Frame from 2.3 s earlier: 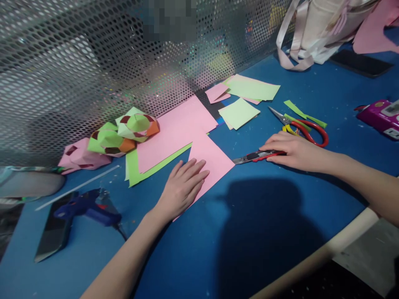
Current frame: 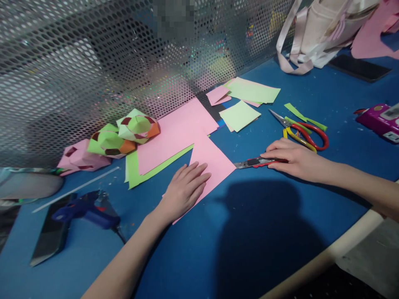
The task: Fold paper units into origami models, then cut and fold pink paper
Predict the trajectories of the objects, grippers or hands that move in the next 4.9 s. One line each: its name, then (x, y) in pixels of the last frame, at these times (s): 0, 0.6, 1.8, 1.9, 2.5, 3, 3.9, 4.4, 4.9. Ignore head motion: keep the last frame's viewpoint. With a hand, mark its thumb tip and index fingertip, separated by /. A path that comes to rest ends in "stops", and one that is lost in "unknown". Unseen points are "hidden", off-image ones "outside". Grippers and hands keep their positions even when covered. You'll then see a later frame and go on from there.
red and black utility knife: (261, 162) (262, 166) (261, 172) (261, 171) (259, 172) (259, 173) (259, 178) (257, 179) (255, 182)
right hand: (270, 165)/(260, 159) (271, 169)/(260, 163) (270, 174)/(258, 168) (269, 175)/(258, 168) (268, 175)/(256, 169) (267, 176)/(257, 168) (271, 183)/(260, 174) (268, 184)/(257, 176) (267, 186)/(255, 178)

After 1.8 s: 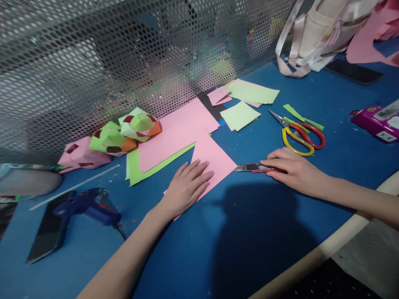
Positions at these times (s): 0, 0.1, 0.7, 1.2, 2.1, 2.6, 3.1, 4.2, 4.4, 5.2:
red and black utility knife: (261, 169) (260, 168) (258, 169) (258, 170) (258, 175) (256, 176) (255, 179) (249, 181) (249, 182) (243, 186)
right hand: (269, 171)/(258, 165) (268, 171)/(258, 165) (267, 172)/(256, 166) (267, 172)/(256, 165) (270, 179)/(259, 171) (268, 180)/(257, 172) (266, 182)/(255, 175) (262, 186)/(249, 180) (261, 187)/(248, 180) (256, 191)/(243, 184)

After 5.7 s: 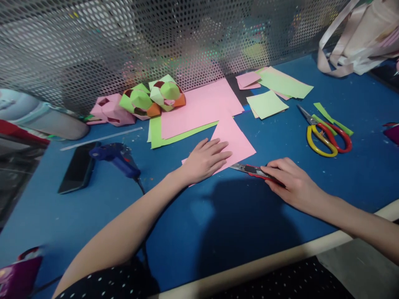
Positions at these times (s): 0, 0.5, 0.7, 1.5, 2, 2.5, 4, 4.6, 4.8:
red and black utility knife: (257, 173) (255, 174) (251, 175) (251, 176) (248, 177) (245, 179) (238, 185) (234, 185) (232, 186)
left hand: (225, 162)/(230, 155) (226, 162)/(231, 155) (225, 162)/(230, 155) (211, 164)/(222, 155) stops
right hand: (270, 179)/(260, 171) (267, 181)/(257, 172) (265, 182)/(255, 174) (263, 183)/(254, 173) (261, 186)/(251, 176) (259, 188)/(246, 178) (250, 191)/(241, 182) (246, 193)/(237, 184) (244, 194)/(235, 185)

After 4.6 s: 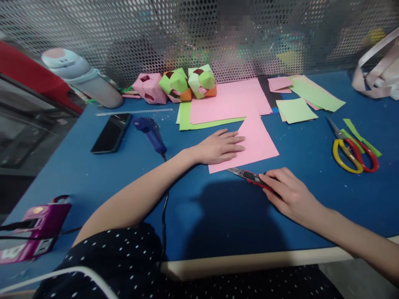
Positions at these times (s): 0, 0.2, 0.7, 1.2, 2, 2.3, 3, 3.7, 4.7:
red and black utility knife: (256, 179) (254, 179) (249, 181) (240, 184) (256, 183) (256, 183) (265, 178) (254, 179) (247, 181)
creased pink paper sheet: (253, 143) (253, 143) (253, 143) (252, 142) (250, 143) (248, 143) (245, 144) (245, 143) (248, 142)
left hand: (235, 156)/(243, 149) (235, 156)/(244, 149) (235, 156)/(243, 150) (235, 156)/(244, 150) (230, 158)/(239, 137) (228, 158)/(239, 135) (224, 147)/(236, 135) (226, 144)/(236, 126) (234, 157)/(240, 149)
right hand: (267, 188)/(259, 178) (265, 188)/(257, 178) (261, 189)/(253, 179) (255, 193)/(245, 183) (272, 193)/(261, 181) (271, 194)/(261, 182) (279, 190)/(272, 178) (264, 188)/(257, 178) (257, 190)/(248, 180)

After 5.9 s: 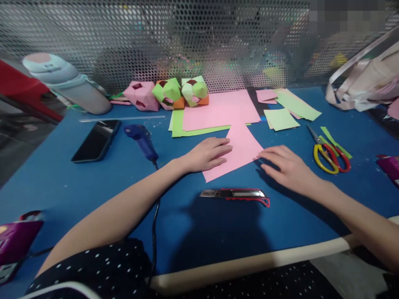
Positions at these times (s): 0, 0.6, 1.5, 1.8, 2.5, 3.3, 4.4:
creased pink paper sheet: (239, 145) (235, 154) (239, 151) (240, 150) (243, 148) stops
pink paper strip: (233, 159) (230, 157) (296, 107) (297, 106) stops
left hand: (225, 160)/(231, 150) (222, 152)/(234, 145) (225, 152)/(231, 142) (227, 162)/(233, 144) (238, 172)/(237, 154) (234, 170)/(237, 155) (225, 152)/(224, 157)
right hand: (264, 165)/(257, 157) (247, 141)/(238, 136) (313, 107)/(318, 103) (312, 99)/(312, 91) (252, 141)/(247, 136) (274, 155)/(269, 158) (258, 173)/(250, 159)

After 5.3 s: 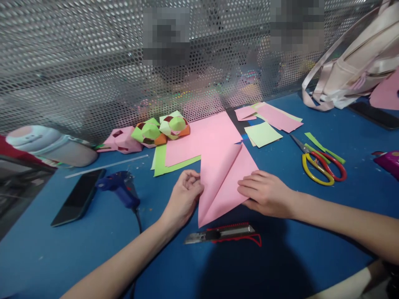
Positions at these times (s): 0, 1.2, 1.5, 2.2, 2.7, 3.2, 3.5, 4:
creased pink paper sheet: (224, 178) (223, 170) (219, 171) (216, 183) (216, 187) stops
left hand: (205, 186)/(197, 177) (197, 171)/(191, 160) (198, 173)/(195, 163) (188, 174)/(187, 171) (185, 180)/(192, 182) (184, 206)/(191, 202) (181, 210)/(190, 206) (182, 211)/(189, 210)
right hand: (243, 201)/(237, 193) (236, 155)/(238, 150) (234, 161)/(233, 156) (239, 176)/(226, 173) (251, 193)/(237, 193) (252, 194)/(242, 195) (254, 196)/(243, 196) (257, 197)/(246, 197)

